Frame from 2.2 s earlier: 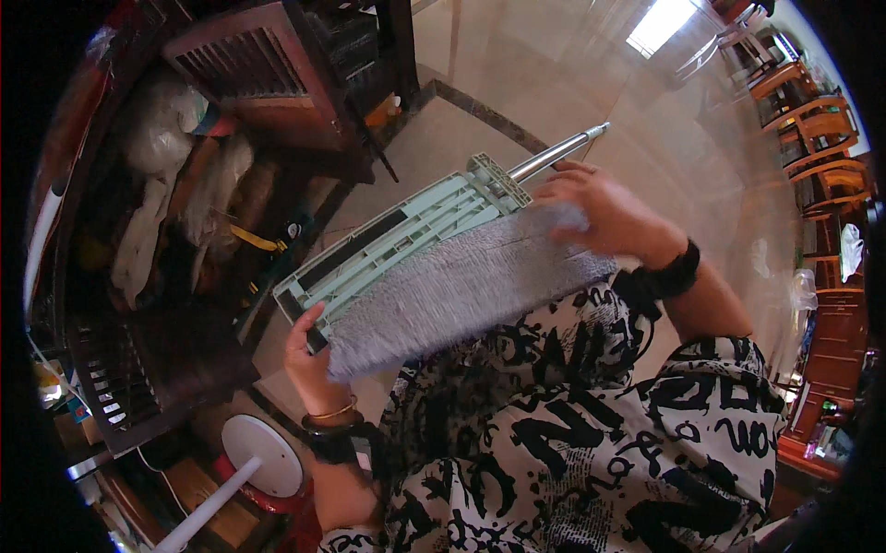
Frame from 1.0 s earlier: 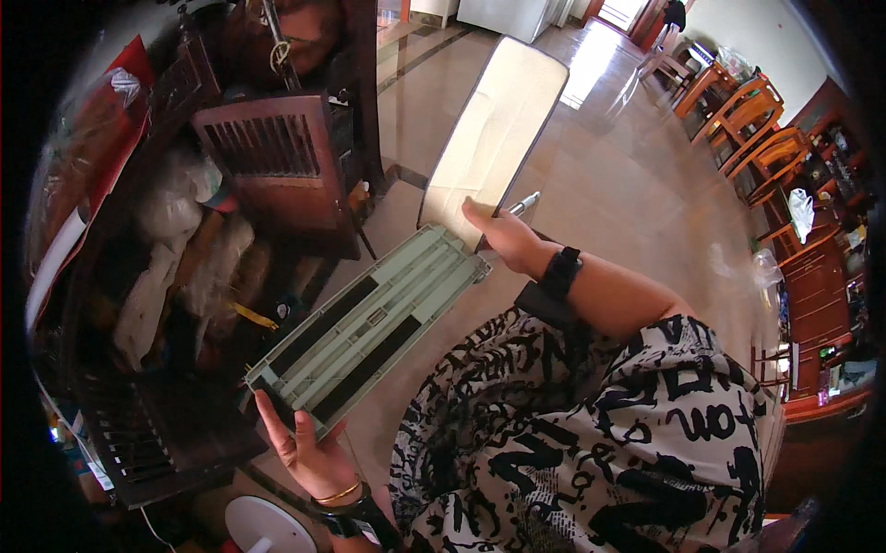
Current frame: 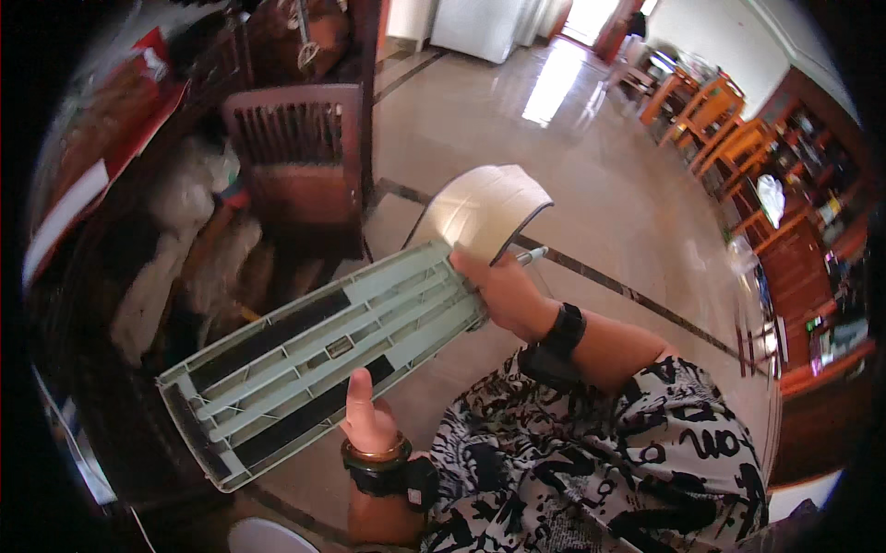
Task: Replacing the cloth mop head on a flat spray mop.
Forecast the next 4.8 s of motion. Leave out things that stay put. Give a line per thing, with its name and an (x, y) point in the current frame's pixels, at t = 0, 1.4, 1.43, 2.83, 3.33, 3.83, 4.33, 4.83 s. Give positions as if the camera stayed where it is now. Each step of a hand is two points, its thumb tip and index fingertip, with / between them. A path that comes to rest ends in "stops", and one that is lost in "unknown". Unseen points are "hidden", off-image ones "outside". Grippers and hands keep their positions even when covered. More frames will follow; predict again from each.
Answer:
green flat mop frame with metal stem: (336, 348) hidden hidden (247, 414) (245, 416) (266, 417) (241, 359) (318, 249)
grey cloth mop pad with cream backing: (485, 200) (509, 62) (507, 63) (354, 39) (404, 90) (418, 88) (209, 87) (417, 69)
right hand: (457, 256)/(449, 254) (504, 107)/(480, 118) (502, 105)/(477, 118) (399, 183)/(421, 248) (469, 95)/(369, 105) (487, 180)/(417, 149) (391, 285)/(359, 245) (458, 197)/(439, 188)

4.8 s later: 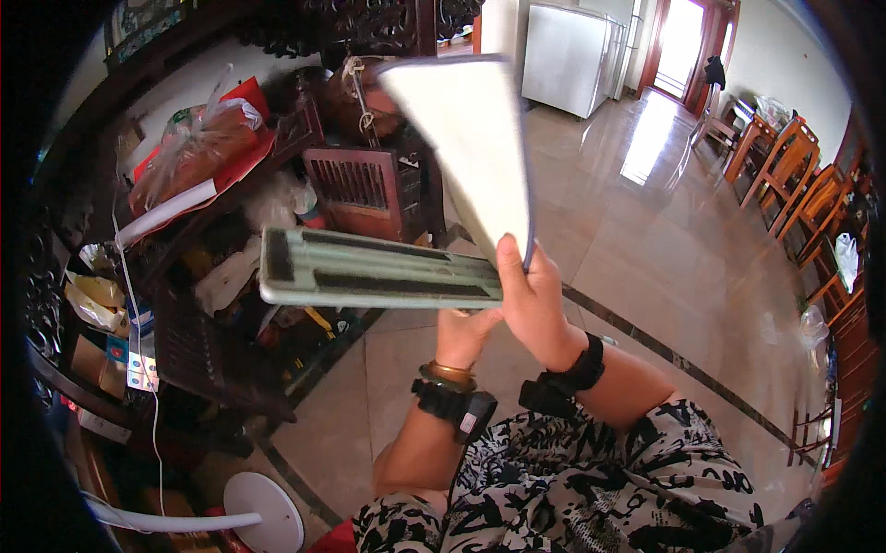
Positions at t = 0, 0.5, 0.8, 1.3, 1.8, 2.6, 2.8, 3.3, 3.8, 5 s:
green flat mop frame with metal stem: (395, 274) (381, 269) (375, 273) (353, 272) (371, 298) (561, 324) (567, 325) (558, 331) (562, 323) (562, 321)
grey cloth mop pad with cream backing: (471, 145) (401, 212) (406, 211) (418, 296) (350, 248) (564, 319) (572, 320) (609, 296) (567, 315) (564, 316)
left hand: (507, 292)/(473, 254) (397, 276)/(401, 263) (357, 290)/(389, 254) (371, 296)/(411, 262) (457, 281)/(440, 250) (498, 310)/(547, 321) (512, 316)/(559, 325) (510, 329)/(555, 322) (521, 325)/(560, 319) (511, 317)/(563, 315)
right hand: (496, 245)/(488, 238) (453, 258)/(460, 244) (398, 234)/(408, 208) (345, 249)/(379, 256) (376, 303)/(375, 282) (531, 358)/(537, 349) (540, 363)/(543, 350) (613, 299)/(617, 305) (551, 358)/(555, 348) (545, 357)/(544, 347)

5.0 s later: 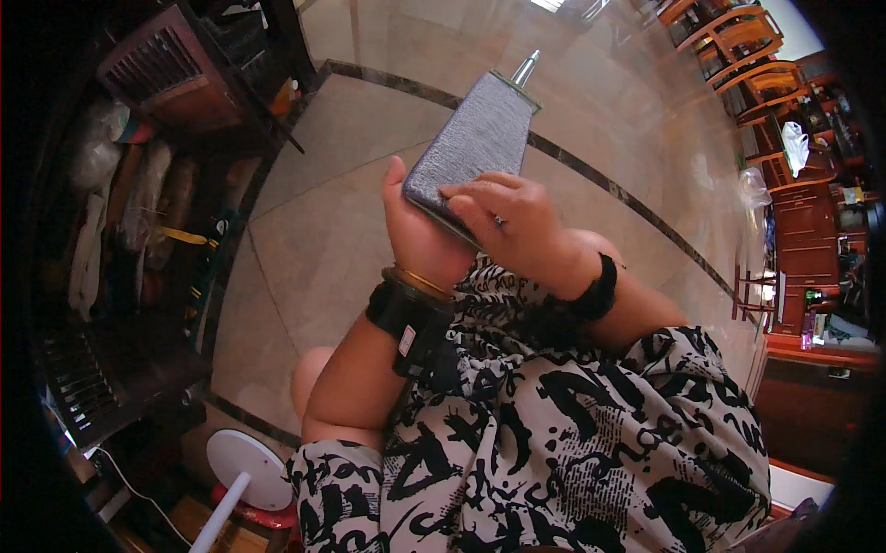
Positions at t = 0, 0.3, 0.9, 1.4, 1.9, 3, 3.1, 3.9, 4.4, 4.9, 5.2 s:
green flat mop frame with metal stem: (473, 152) (466, 154) (458, 150) (459, 149) (466, 130) (345, 208) (335, 215) (357, 282) (347, 301) (339, 307) (334, 306)
grey cloth mop pad with cream backing: (475, 145) (467, 151) (459, 147) (460, 149) (468, 127) (340, 205) (334, 211) (351, 287) (346, 302) (337, 308) (332, 308)
dark wooden slatted cabinet door: (177, 80) (177, 80) (177, 80) (177, 80) (177, 80) (177, 80) (177, 80) (148, 126) (137, 193) (126, 196) (119, 198)
dark wooden slatted cabinet door: (118, 376) (118, 376) (118, 376) (118, 376) (118, 376) (118, 376) (118, 376) (118, 376) (118, 376) (124, 380) (113, 310)
left hand: (394, 158)/(473, 143) (377, 161)/(459, 142) (369, 160)/(447, 140) (371, 167)/(446, 143) (353, 154)/(441, 152) (212, 288)/(237, 245) (226, 298)/(239, 254) (329, 327)/(303, 265) (331, 337)/(303, 271) (327, 338)/(296, 272) (325, 343)/(291, 274)
right hand: (455, 210)/(451, 194) (473, 240)/(462, 211) (465, 231)/(468, 206) (462, 246)/(466, 229) (448, 236)/(409, 187) (477, 125)/(439, 87) (472, 127)/(433, 87) unknown

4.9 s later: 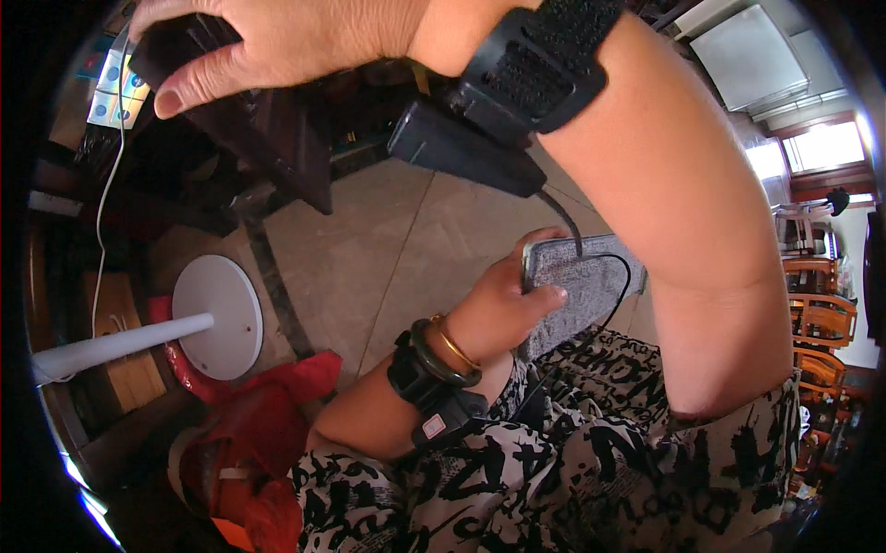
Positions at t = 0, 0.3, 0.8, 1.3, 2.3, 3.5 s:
green flat mop frame with metal stem: (584, 285) (592, 283) (589, 282) (579, 281) (580, 285) (622, 231)
grey cloth mop pad with cream backing: (581, 285) (589, 282) (586, 282) (576, 281) (577, 285) (601, 210)
dark wooden slatted cabinet door: (506, 36) (512, 31) (521, 22) (521, 22) (489, 12) outside
dark wooden slatted cabinet door: (256, 118) (338, 63) (371, 19) (374, 28) (366, 23) (444, 4)
left hand: (557, 296)/(563, 236) (561, 298)/(565, 234) (561, 296)/(564, 234) (561, 295)/(563, 233) (557, 291)/(563, 230) (492, 225)/(498, 219)

